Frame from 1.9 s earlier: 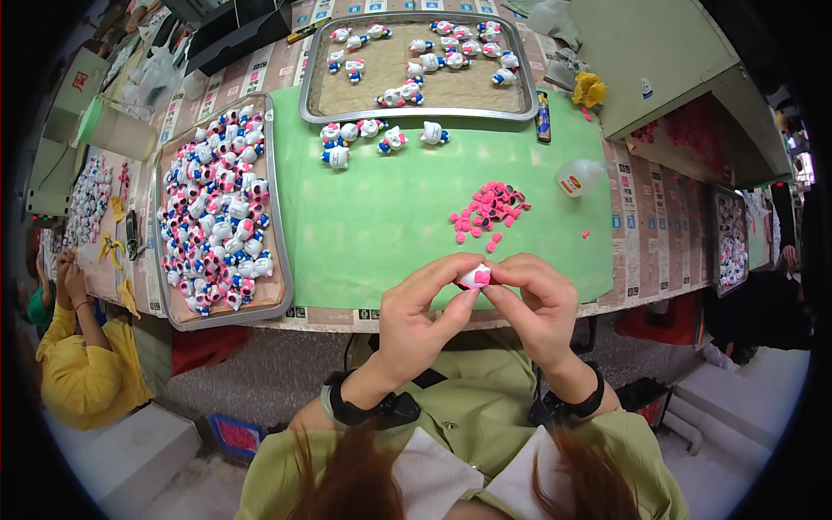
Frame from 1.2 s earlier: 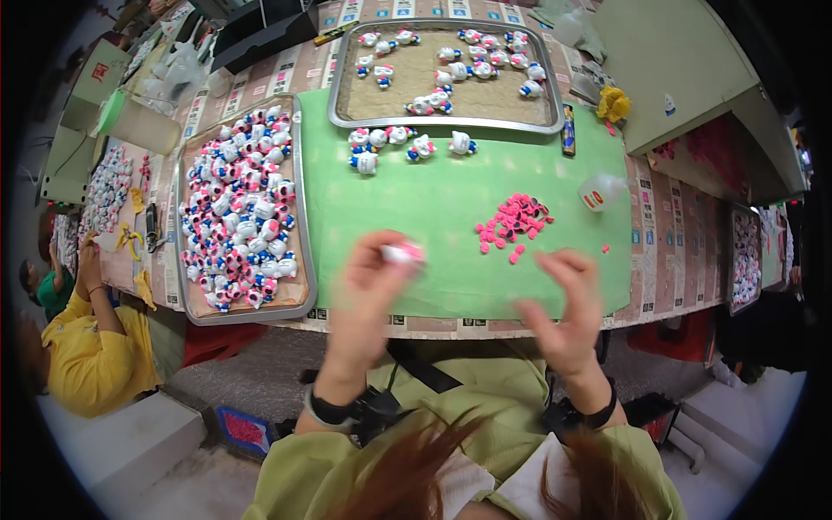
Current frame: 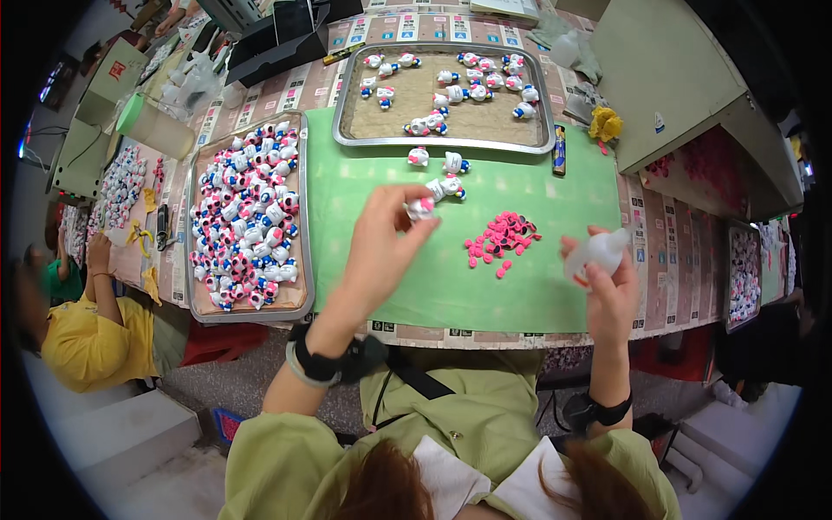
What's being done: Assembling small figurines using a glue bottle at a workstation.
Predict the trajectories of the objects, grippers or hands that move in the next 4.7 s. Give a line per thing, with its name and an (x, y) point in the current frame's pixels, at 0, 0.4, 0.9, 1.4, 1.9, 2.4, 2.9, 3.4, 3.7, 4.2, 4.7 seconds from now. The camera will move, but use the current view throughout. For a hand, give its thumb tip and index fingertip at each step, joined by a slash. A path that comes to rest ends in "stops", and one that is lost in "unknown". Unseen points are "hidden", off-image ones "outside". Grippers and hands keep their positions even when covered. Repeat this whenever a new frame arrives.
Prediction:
white cat figurine: (420, 208) (466, 286) (466, 291) (465, 290) (466, 291) (447, 279) (446, 282) (486, 305) (483, 303) (475, 300) (486, 315)
translucent glue bottle: (597, 255) (549, 308) (544, 325) (543, 328) (550, 325) (600, 229) (580, 208) stops
tiny pink sunglasses piece: (501, 273) (501, 273) (501, 273) (501, 273) (501, 273) (501, 273) (499, 272) (491, 271) (496, 267) (477, 299) (490, 316)
left hand: (429, 225)/(427, 199) (470, 303)/(469, 264) (469, 310)/(467, 272) (470, 310)/(466, 271) (468, 309)/(468, 272) (452, 297)/(448, 261) (450, 298)/(448, 266) (485, 324)/(492, 286) (482, 319)/(487, 286) (478, 316)/(482, 281) (478, 330)/(481, 302)
right hand: (586, 262)/(587, 228) (532, 328)/(565, 292) (523, 352)/(570, 312) (522, 354)/(565, 312) (525, 351)/(571, 311) (592, 235)/(610, 220) (515, 274)/(518, 265) (502, 278)/(498, 270) (510, 285)/(507, 272) (503, 317)/(490, 297) (496, 323)/(493, 301)

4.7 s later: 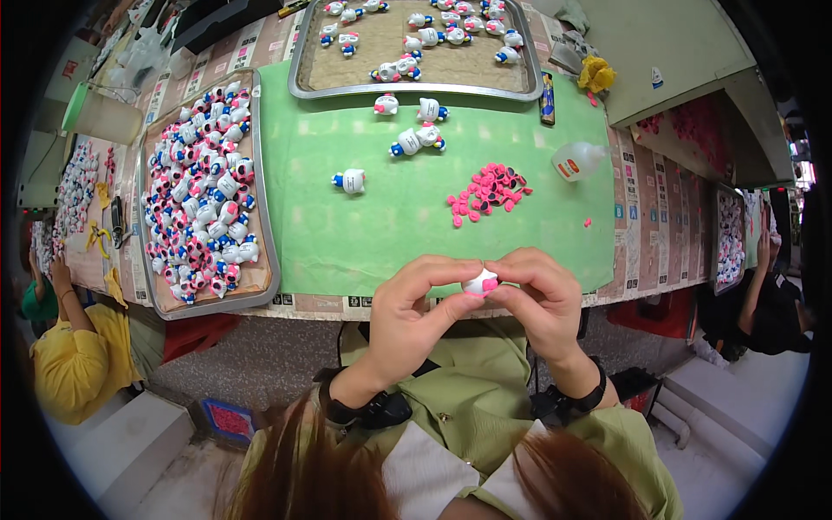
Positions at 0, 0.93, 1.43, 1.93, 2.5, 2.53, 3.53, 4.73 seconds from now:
white cat figurine: (481, 282) (438, 265) hidden hidden hidden hidden hidden hidden
white cat figurine: (350, 181) (350, 181) (383, 209) (418, 239) (450, 251) (450, 250) (449, 252) (418, 233)
translucent glue bottle: (577, 160) (577, 160) (577, 160) (560, 166) (555, 275) (555, 280) (538, 296) (601, 171)
left hand: (473, 300)/(476, 269) (430, 266)/(426, 237) (354, 196)/(363, 171) (404, 227)/(418, 209) (455, 271)/(446, 229) (456, 272)/(448, 230) (460, 274)/(447, 231) (426, 255)/(412, 214)
right hand: (493, 291)/(489, 267) (483, 294)/(496, 251) (591, 197)/(627, 161) (555, 175)/(573, 142) (540, 288)/(562, 243) (533, 298)/(563, 252) (513, 315)/(554, 277) (592, 170)/(610, 156)

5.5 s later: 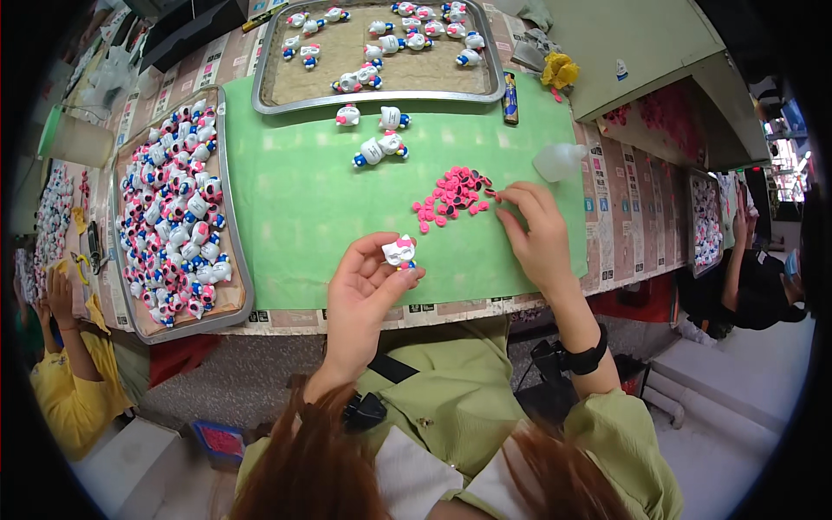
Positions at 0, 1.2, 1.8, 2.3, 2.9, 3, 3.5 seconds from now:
white cat figurine: (400, 252) (433, 269) (442, 281) (442, 286) (434, 280) (432, 281) (446, 267)
tiny pink sunglasses piece: (493, 194) (428, 274) (445, 286) (445, 291) (419, 273) (417, 273) (434, 265)
left hand: (407, 273)/(394, 236) (439, 290)/(432, 251) (435, 298)/(436, 266) (435, 303)/(436, 278) (418, 278)/(432, 256) (415, 276)/(433, 260) (413, 260)/(434, 254)
right hand: (508, 211)/(508, 201) (469, 290)/(452, 269) (461, 292)/(454, 269) (460, 296)/(454, 279) (442, 300)/(445, 267) (439, 300)/(443, 268) (445, 287)/(451, 252)

